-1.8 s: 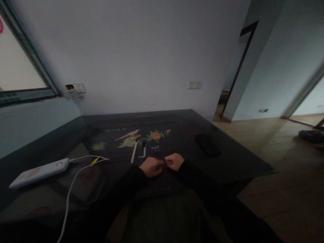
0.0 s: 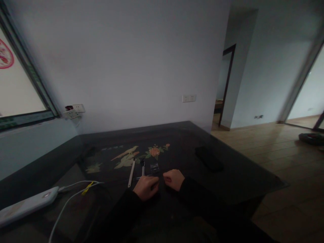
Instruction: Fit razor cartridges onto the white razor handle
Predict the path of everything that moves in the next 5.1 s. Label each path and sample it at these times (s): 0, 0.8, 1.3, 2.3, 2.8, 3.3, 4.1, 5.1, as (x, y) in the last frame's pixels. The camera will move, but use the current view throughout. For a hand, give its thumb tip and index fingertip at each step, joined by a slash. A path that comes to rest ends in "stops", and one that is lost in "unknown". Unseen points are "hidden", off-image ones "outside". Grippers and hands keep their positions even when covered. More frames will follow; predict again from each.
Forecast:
black and silver razor: (143, 169) (143, 169) (143, 169) (154, 162) (160, 158) (170, 153) (163, 161) (167, 156)
small razor cartridge: (142, 162) (142, 162) (142, 162) (150, 160) (155, 159) stops
left hand: (156, 185)/(154, 190) (158, 181)/(155, 186) (158, 179)/(154, 184) (147, 167)/(145, 170) (161, 163)/(160, 163) (154, 160)/(156, 160) (156, 161)/(155, 159) (155, 161)/(154, 158)
right hand: (168, 181)/(169, 183) (167, 179)/(170, 181) (166, 178)/(171, 180) (166, 179)/(171, 179) (160, 160)/(158, 157) (168, 157)/(166, 150) (162, 164)/(158, 158) (168, 160)/(163, 151)

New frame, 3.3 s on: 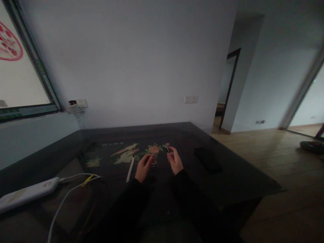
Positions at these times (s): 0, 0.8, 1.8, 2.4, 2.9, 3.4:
black and silver razor: (169, 151) (162, 158) (166, 153) (159, 161) (162, 164) (155, 160)
left hand: (154, 157)/(155, 157) (155, 158)/(154, 156) (154, 157)/(153, 155) (156, 160)/(153, 155) (156, 162)/(153, 155) (156, 165)/(155, 157)
right hand: (167, 154)/(165, 148) (161, 161)/(157, 155) (167, 158)/(163, 149) (160, 162)/(158, 159) (160, 155)/(158, 158) (156, 159)/(157, 162)

